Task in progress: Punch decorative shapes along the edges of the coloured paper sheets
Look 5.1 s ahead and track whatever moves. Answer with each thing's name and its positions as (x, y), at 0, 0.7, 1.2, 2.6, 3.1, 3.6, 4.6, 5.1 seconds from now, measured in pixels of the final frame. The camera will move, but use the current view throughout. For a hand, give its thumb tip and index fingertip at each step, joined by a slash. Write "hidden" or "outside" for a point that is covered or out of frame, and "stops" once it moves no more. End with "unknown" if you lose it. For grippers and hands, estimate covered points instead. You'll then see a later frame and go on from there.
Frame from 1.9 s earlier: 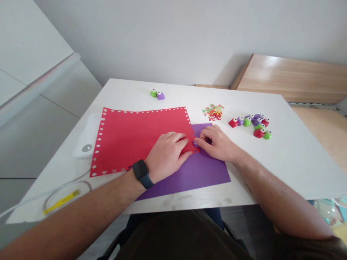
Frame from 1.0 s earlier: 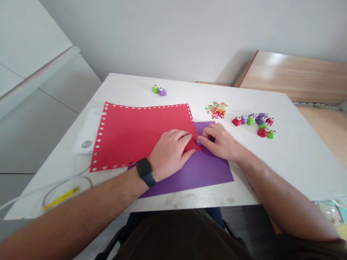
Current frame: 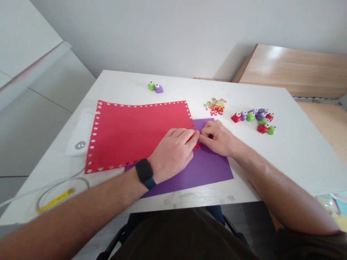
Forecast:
purple craft punch: hidden hidden hidden (206, 128) (205, 126) (210, 121) (217, 115) (218, 113)
left hand: (192, 147)/(199, 136) (193, 146)/(200, 136) (194, 147)/(199, 136) (192, 151)/(191, 134) stops
right hand: (196, 135)/(209, 144) (196, 135)/(209, 144) (195, 135)/(208, 144) (205, 130)/(205, 127) (205, 129)/(206, 126) (210, 122)/(211, 122) (216, 112)/(219, 113) (218, 113)/(220, 111)

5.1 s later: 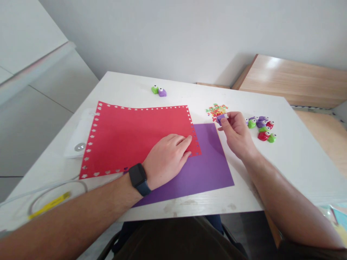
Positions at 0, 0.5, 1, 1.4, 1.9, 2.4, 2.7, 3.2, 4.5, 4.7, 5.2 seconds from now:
purple craft punch: (221, 119) (207, 137) (205, 139) (204, 142) (204, 144) (204, 145) stops
left hand: (188, 152)/(192, 140) (193, 156)/(190, 138) (193, 153)/(189, 140) (190, 150)/(188, 141) (190, 150)/(187, 145) (189, 149)/(186, 147) stops
right hand: (221, 119)/(223, 118) (207, 140)/(206, 137) (205, 143)/(204, 140) (205, 146)/(202, 142) (205, 147)/(202, 143) (206, 149)/(202, 144) stops

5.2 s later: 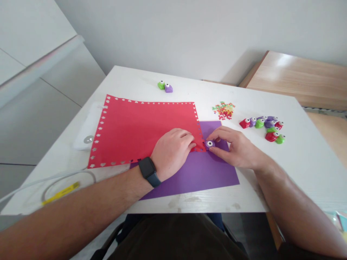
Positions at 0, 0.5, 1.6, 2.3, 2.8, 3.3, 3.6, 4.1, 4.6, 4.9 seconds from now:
left hand: (195, 144)/(193, 143) (195, 144)/(193, 144) (201, 153)/(194, 143) stops

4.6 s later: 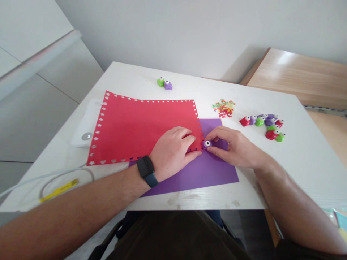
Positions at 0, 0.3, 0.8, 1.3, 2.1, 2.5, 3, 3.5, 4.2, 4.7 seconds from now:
left hand: (200, 152)/(194, 142) (200, 151)/(195, 143) (200, 151)/(196, 143) (200, 151)/(196, 143) (200, 151)/(197, 142) (204, 153)/(205, 139) (207, 155)/(208, 140) (209, 159)/(214, 141) (206, 152)/(211, 142) (205, 151)/(212, 142)
right hand: (210, 148)/(205, 143) (210, 149)/(205, 143) (210, 149)/(205, 143) (210, 149)/(205, 144) (210, 149)/(205, 144) (211, 149)/(206, 140) (211, 145)/(208, 139) (210, 142)/(213, 143) (209, 141)/(215, 147) (209, 141)/(215, 147)

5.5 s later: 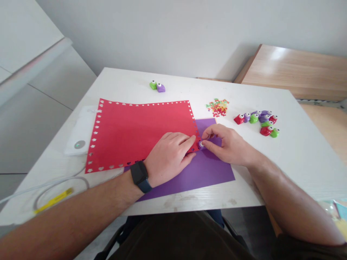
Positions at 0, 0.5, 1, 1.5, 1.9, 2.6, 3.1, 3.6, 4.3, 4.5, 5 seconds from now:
purple craft punch: (201, 144) (201, 144) (201, 145) (202, 144) (203, 144) (209, 136) (214, 133) hidden hidden hidden hidden
right hand: (205, 143)/(204, 141) (205, 145)/(204, 143) (205, 146)/(202, 145) (205, 146)/(203, 144) (205, 148)/(202, 143) (210, 141)/(208, 136) (213, 137)/(210, 130) (206, 147)/(203, 145) (205, 144)/(203, 147) (207, 141)/(205, 143) (206, 146)/(204, 144)

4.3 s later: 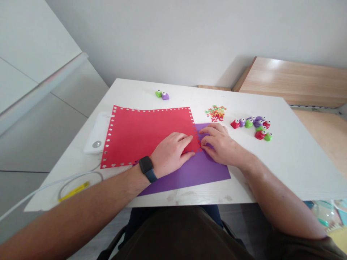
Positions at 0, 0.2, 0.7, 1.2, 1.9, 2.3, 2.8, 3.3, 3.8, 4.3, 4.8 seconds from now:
right hand: (204, 145)/(202, 148) (205, 142)/(203, 145) (204, 148)/(203, 146) (203, 146)/(202, 147) (205, 138)/(204, 140) (203, 147)/(203, 146) (202, 145)/(202, 148) (206, 141)/(204, 143) (203, 145)/(203, 147) (202, 144)/(202, 146) (206, 140)/(205, 142)

